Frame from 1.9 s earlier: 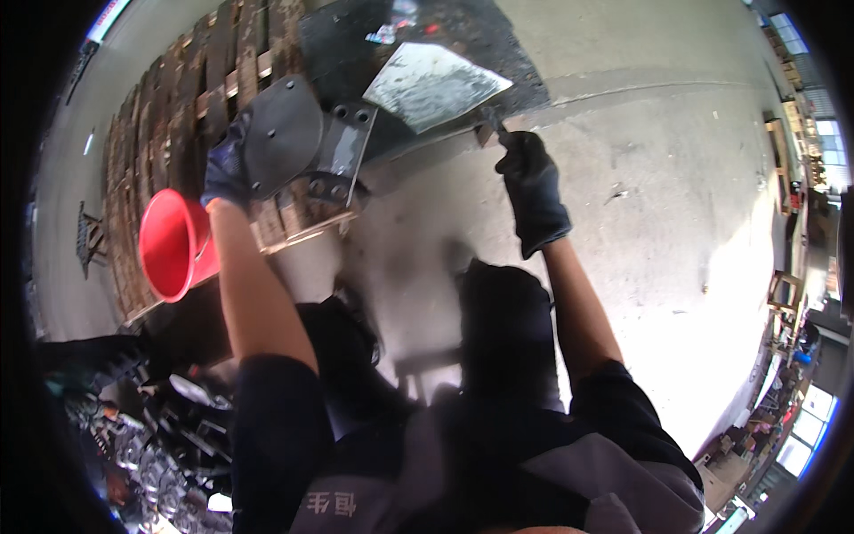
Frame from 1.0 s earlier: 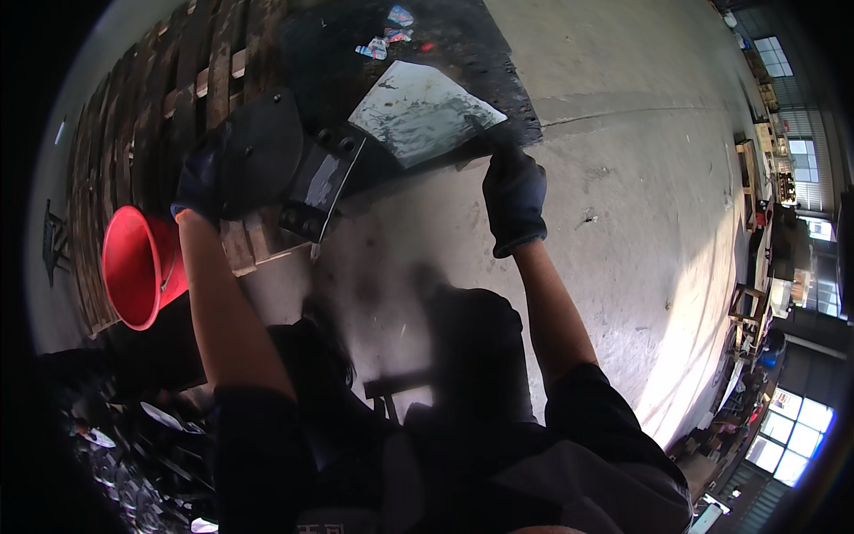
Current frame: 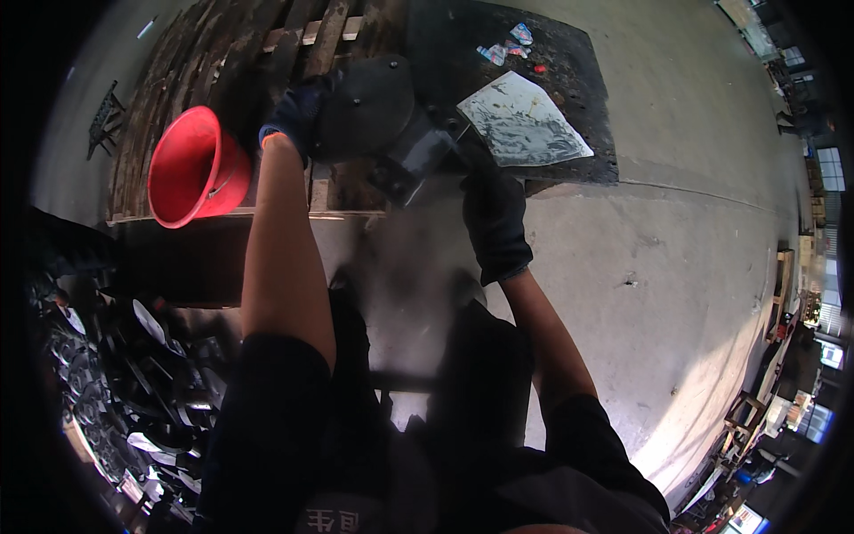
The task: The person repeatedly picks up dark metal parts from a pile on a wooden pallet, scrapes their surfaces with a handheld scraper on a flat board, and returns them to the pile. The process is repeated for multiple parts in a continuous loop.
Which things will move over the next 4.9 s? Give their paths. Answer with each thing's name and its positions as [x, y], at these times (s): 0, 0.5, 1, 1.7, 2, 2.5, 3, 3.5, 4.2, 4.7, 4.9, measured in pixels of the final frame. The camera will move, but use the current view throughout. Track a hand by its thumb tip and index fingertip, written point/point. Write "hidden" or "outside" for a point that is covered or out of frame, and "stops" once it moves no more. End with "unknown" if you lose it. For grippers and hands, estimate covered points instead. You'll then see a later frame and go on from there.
flat metal scraper: [460, 154] [459, 158] [447, 157] [446, 183] [452, 155] [442, 174] [445, 182] [446, 169] [454, 162] [520, 182] [516, 165]
dark metal part with oval plate and bracket: [378, 117] [375, 118] [373, 116] [374, 117] [374, 117] [374, 118] [375, 118] [374, 119] [375, 119] [389, 118] [408, 134]
left hand: [335, 75]/[336, 84] [334, 76]/[340, 79] [335, 89]/[339, 82] [337, 86]/[338, 83] [335, 89]/[337, 83] [336, 73]/[336, 81] [335, 76]/[341, 80] [334, 86]/[338, 81] [336, 77]/[339, 85] [343, 114]/[338, 101] [359, 118]/[356, 111]
right hand: [477, 179]/[467, 151] [467, 183]/[463, 184] [460, 185]/[453, 163] [465, 201]/[455, 190] [476, 181]/[464, 165] [459, 197]/[453, 181] [459, 205]/[454, 181] [462, 186]/[453, 169] [478, 193]/[473, 172] [541, 206]/[518, 197] [517, 238]/[498, 209]

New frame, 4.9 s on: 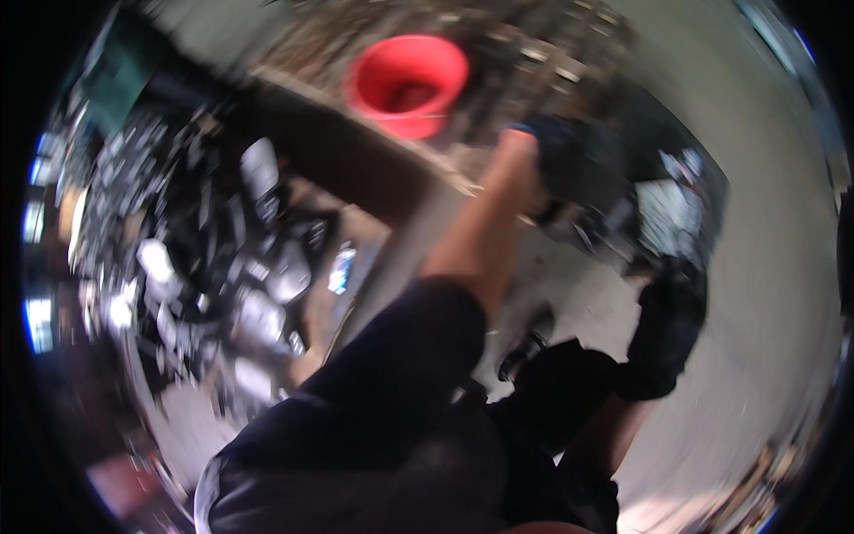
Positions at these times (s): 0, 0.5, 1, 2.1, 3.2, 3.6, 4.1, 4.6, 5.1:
flat metal scraper: [664, 244] [673, 215] [680, 185] [649, 193] [649, 162] [649, 152] [649, 160] [649, 169] [649, 180]
dark metal part with oval plate and bracket: [587, 180] [439, 226] [256, 295] [235, 428] stops
left hand: [570, 147]/[566, 140] [579, 153]/[568, 154] [262, 277]/[258, 280] [243, 429]/[252, 434] [326, 444]/[335, 448] [338, 401]/[345, 408] [362, 399]/[358, 399] [356, 384]/[358, 387] [350, 374]/[352, 377]
right hand: [659, 282]/[658, 260] [678, 247]/[680, 235] [672, 204]/[684, 190] [655, 190]/[658, 187] [645, 190]/[651, 180] [652, 182]/[652, 168] [666, 210]/[660, 189] [667, 223]/[668, 194] [654, 202]/[647, 180]

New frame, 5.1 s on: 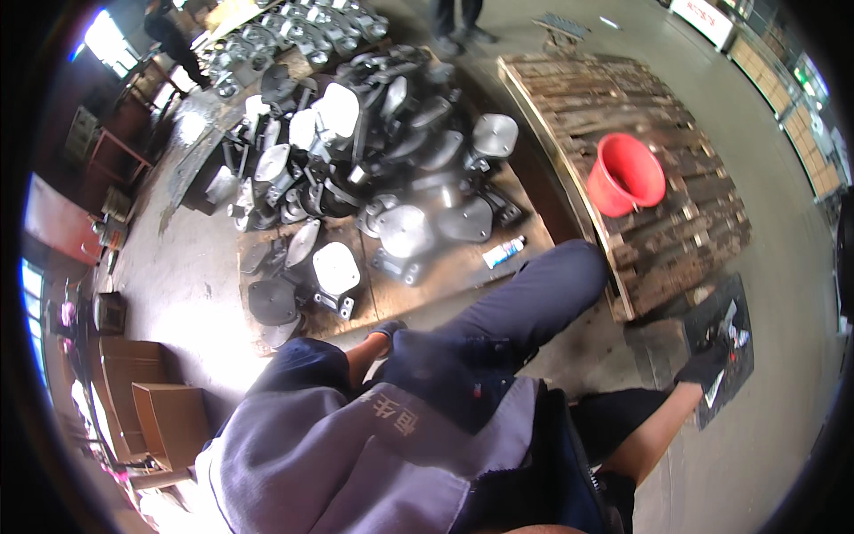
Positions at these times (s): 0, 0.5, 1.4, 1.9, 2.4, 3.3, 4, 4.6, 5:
dark metal part with oval plate and bracket: hidden [346, 178] [334, 185] [337, 177] [337, 190] [348, 216] hidden hidden hidden
dark metal part with oval plate and bracket: hidden [344, 136] [344, 136] [344, 136] [344, 136] [344, 136] [363, 146] [348, 165] [350, 171]
left hand: [404, 338]/[401, 341] [418, 276]/[414, 277] [342, 187]/[330, 198] [351, 183]/[342, 197] [351, 202]/[341, 218] [344, 211]/[329, 220] [374, 139]/[357, 147] [371, 176]/[366, 179] [367, 178]/[367, 183]
right hand: [724, 335]/[725, 322] [734, 341]/[735, 331] [727, 321]/[729, 320] [714, 319]/[726, 317] [737, 349]/[733, 344] [733, 330]/[733, 324] [733, 336]/[733, 328] [729, 327]/[725, 320] [720, 311]/[721, 311]

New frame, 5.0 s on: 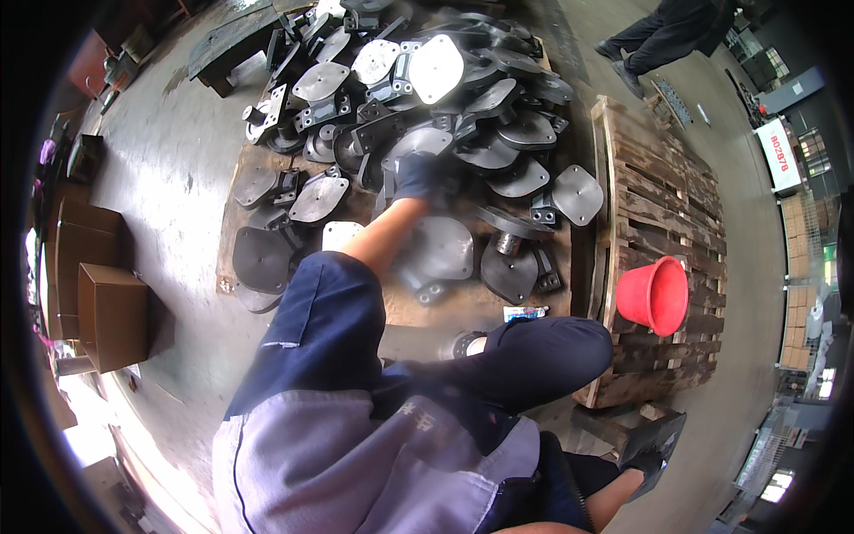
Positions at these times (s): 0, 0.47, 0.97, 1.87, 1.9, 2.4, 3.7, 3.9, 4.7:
flat metal scraper: hidden hidden hidden hidden hidden hidden [651, 411] [642, 434] [623, 412]
dark metal part with oval plate and bracket: [367, 143] [367, 143] [367, 143] [375, 127] [377, 126] [381, 122] [376, 140] stops
left hand: [431, 164]/[427, 168] [429, 167]/[427, 170] [430, 165]/[429, 167] [370, 130]/[366, 125] [372, 131]/[368, 128] [364, 134]/[361, 136] [328, 354]/[322, 355] [318, 355]/[312, 355] [295, 319]/[294, 321]
right hand: [659, 445]/[660, 443] [653, 465]/[658, 466] [650, 465]/[659, 462] [651, 445]/[662, 441] [652, 444]/[663, 440] [659, 426]/[668, 420] [639, 423]/[647, 405] [624, 444]/[631, 431] [610, 421]/[613, 411]

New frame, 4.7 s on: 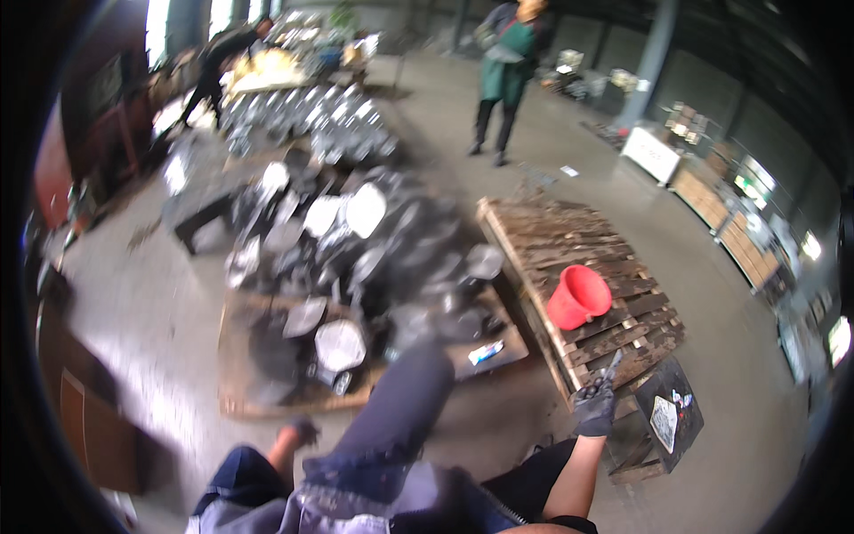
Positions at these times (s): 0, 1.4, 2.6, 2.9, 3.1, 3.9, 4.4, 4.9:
flat metal scraper: [612, 367] hidden [628, 390] [616, 383] [609, 381] [686, 463] [679, 455] [675, 470]
dark metal part with oval plate and bracket: [283, 238] [312, 249] [329, 242] [318, 246] [367, 260] [692, 369] [672, 381] [661, 381]
left hand: [318, 433]/[317, 437] [299, 250]/[296, 261] [320, 246]/[320, 244] [308, 225]/[307, 219] [352, 230]/[351, 223] [690, 339]/[689, 344] [655, 367]/[658, 361] [647, 357]/[646, 359]
right hand: [609, 379]/[606, 373] [657, 399]/[656, 398] [629, 406]/[625, 401] [614, 397]/[611, 393] [609, 396]/[602, 391] [677, 470]/[674, 464] [674, 462]/[670, 456] [670, 476]/[669, 473]

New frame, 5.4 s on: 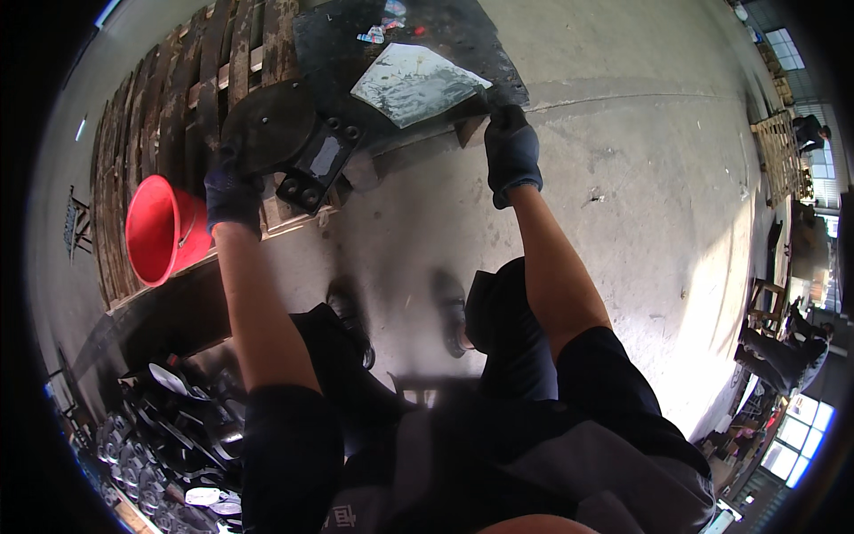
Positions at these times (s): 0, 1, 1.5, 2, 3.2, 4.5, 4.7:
flat metal scraper: [495, 104] [376, 137] [363, 151] [363, 153] [348, 159] [431, 97] [389, 110]
dark metal part with oval plate and bracket: [280, 132] [286, 133] [282, 133] [283, 133] [282, 133] [314, 149] [221, 256]
left hand: [232, 146]/[240, 133] [247, 152]/[245, 138] [237, 142]/[243, 136] [247, 148]/[247, 131] [255, 160]/[245, 137] [266, 137]/[266, 141] [190, 244]/[205, 252]
right hand: [494, 110]/[495, 111] [400, 156]/[384, 138] [377, 169]/[376, 163] [387, 172]/[381, 180] [369, 178]/[360, 163] [420, 137]/[422, 120] [399, 132]/[383, 127]

